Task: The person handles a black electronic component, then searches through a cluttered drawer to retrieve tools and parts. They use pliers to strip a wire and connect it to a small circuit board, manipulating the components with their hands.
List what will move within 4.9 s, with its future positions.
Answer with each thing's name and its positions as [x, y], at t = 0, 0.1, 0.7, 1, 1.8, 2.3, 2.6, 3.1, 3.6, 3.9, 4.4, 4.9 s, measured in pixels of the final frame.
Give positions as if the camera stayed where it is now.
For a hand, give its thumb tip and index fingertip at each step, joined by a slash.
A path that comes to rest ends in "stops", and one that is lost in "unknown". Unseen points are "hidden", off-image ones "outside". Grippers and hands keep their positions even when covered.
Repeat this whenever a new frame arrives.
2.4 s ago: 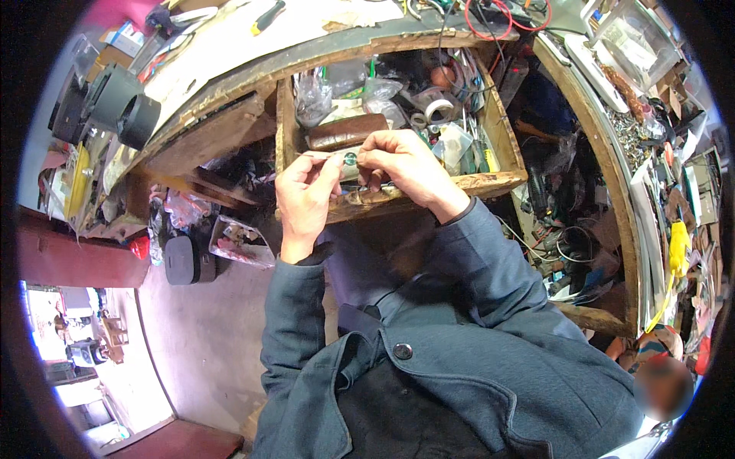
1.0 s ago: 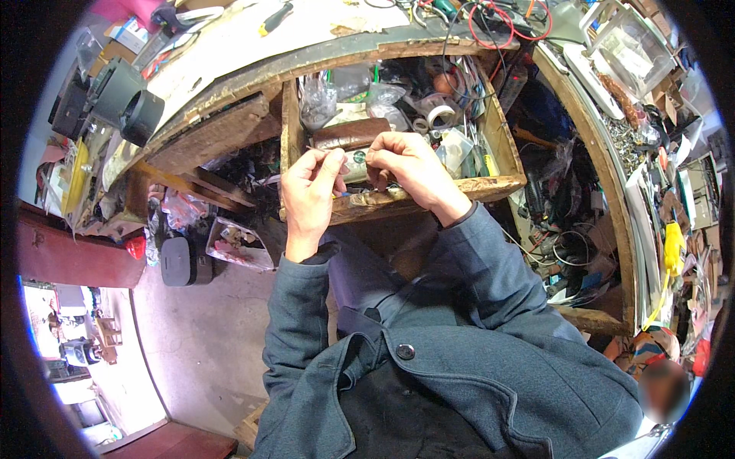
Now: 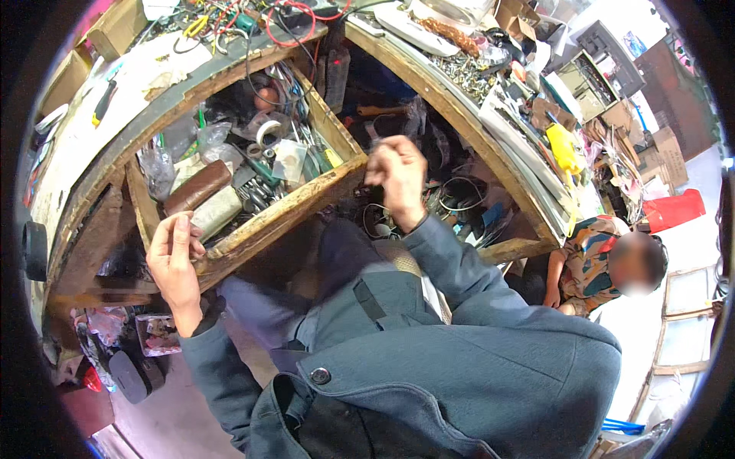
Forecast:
small transformer with red and blue wires: hidden hidden hidden hidden hidden hidden hidden hidden hidden [386, 134] [202, 199] [187, 213]
left hand: [181, 217]/[190, 213] [181, 218]/[191, 213] [189, 217]/[196, 216] [189, 218]/[195, 217] [192, 218]/[199, 217] [192, 219]/[197, 218] [192, 218]/[198, 217] [193, 219]/[198, 217] [194, 217]/[199, 215] [196, 218]/[202, 217] [173, 217]/[190, 210] [179, 225]/[183, 225]
right hand: [346, 158]/[343, 159] [398, 147]/[394, 146] [426, 167]/[434, 171] [423, 186]/[433, 175] [444, 168]/[442, 165] [446, 158]/[447, 156] [453, 141]/[458, 138] [466, 122]/[473, 117] [460, 114]/[462, 108] [396, 137]/[383, 122] [222, 209]/[194, 175] [205, 209]/[199, 203]

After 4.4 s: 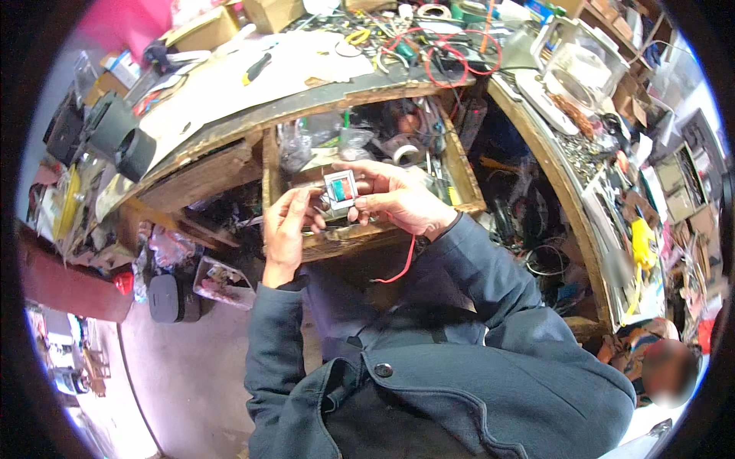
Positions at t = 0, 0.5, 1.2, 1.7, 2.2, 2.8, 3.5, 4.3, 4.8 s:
small transformer with red and blue wires: [340, 189] [318, 195] [323, 199] [325, 199] [329, 198] [333, 191] [329, 192] [320, 195] [298, 185]
left hand: [305, 193]/[320, 193] [306, 201]/[310, 203] [323, 209]/[321, 196] [322, 211]/[315, 185] [322, 211]/[314, 183] [323, 208]/[310, 185] [312, 202]/[316, 200] [312, 197]/[315, 189] [291, 192]/[291, 186]
right hand: [357, 204]/[337, 167] [338, 198]/[332, 190] [335, 207]/[330, 199] [341, 207]/[336, 186] [342, 207]/[341, 182] [344, 201]/[344, 172] [343, 201]/[340, 176] [342, 189]/[334, 182] [347, 185]/[340, 179]

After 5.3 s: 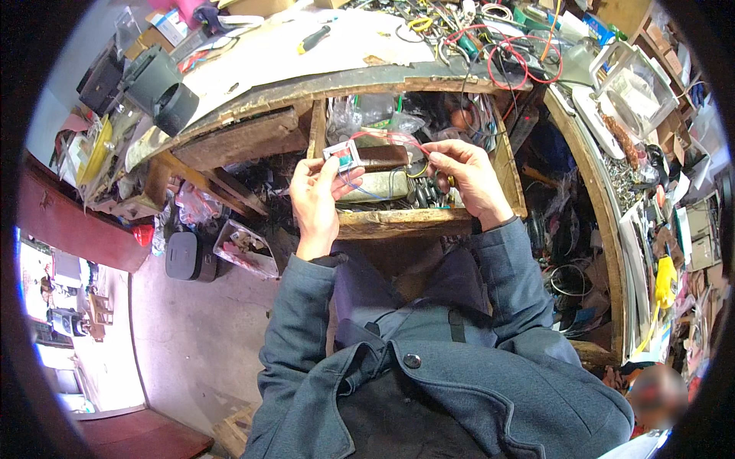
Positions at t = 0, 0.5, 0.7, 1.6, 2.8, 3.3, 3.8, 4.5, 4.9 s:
small transformer with red and blue wires: [341, 156] [335, 158] [334, 156] [332, 154] [388, 182] [366, 204] [371, 197] hidden hidden
left hand: [331, 160]/[331, 160] [323, 160]/[324, 160] [322, 160]/[322, 160] [326, 159]/[326, 157] [396, 185]/[395, 164] [379, 179]/[381, 171] [382, 181]/[381, 172] [377, 177]/[376, 168] [370, 176]/[368, 162]
right hand: [433, 154]/[422, 149] [452, 138]/[420, 148] [448, 145]/[431, 142] [438, 152]/[434, 147] [409, 192]/[406, 187] [398, 177]/[402, 175] [412, 160]/[412, 157] [513, 23]/[515, 22] [475, 7]/[473, 10]

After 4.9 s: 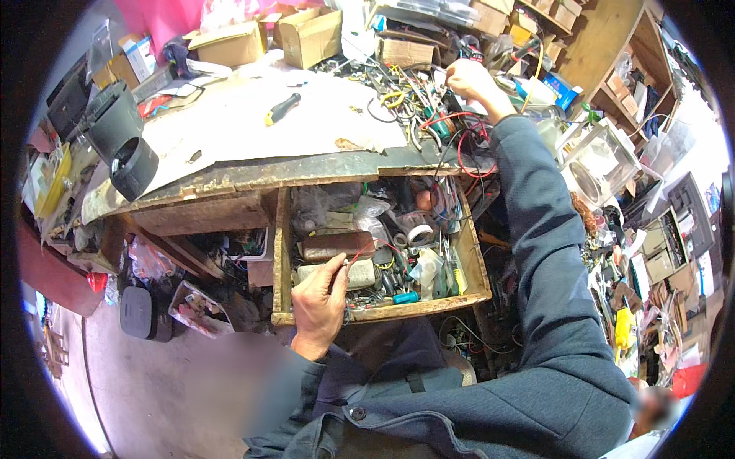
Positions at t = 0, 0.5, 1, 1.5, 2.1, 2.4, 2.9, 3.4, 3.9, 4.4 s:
red and black multimeter probes: [446, 73] [440, 50] [515, 78] [458, 242] [400, 257] [388, 266] [367, 273] [483, 215] [397, 252] [399, 260]
left hand: [344, 269]/[343, 256] [344, 263]/[343, 252] [320, 250]/[319, 239] [328, 254]/[330, 239] [333, 257]/[334, 246] [331, 259]/[332, 246] [330, 259]/[330, 248] [337, 260]/[338, 248] [338, 262]/[340, 251] [345, 266]/[341, 251]
right hand: [452, 79]/[449, 81] [441, 71]/[443, 67] [525, 94]/[511, 81] [460, 231]/[463, 225] [394, 244]/[395, 245] [378, 263]/[378, 255] [358, 294]/[360, 280] [492, 220]/[500, 204] [385, 250]/[382, 241] [389, 255]/[391, 248]

